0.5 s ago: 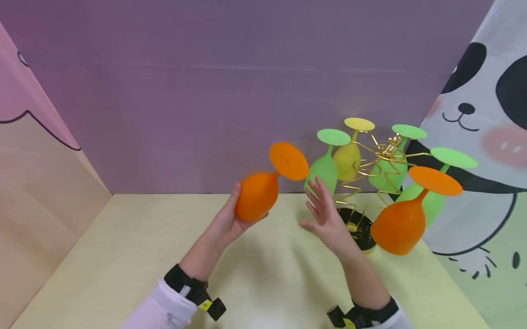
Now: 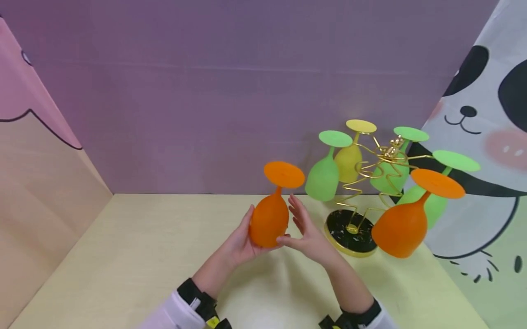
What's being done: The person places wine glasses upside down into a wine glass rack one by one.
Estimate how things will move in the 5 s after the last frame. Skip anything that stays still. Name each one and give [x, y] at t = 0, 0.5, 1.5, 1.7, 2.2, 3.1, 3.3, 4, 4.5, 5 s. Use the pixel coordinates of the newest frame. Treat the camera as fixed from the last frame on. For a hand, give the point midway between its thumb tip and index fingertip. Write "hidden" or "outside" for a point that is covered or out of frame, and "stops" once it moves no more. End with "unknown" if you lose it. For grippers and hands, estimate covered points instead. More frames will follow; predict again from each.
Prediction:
orange plastic wine glass: [272, 213] [276, 220] [280, 212] [287, 205] [312, 190] [343, 185] [346, 187] [351, 194] [352, 198] hidden
left hand: [265, 208] [270, 216] [273, 212] [270, 210] [231, 197] [190, 199] [197, 206] [196, 217] unknown
right hand: [284, 215] [278, 221] [282, 214] [290, 208] [312, 193] [346, 187] [349, 188] [352, 195] [352, 201] unknown

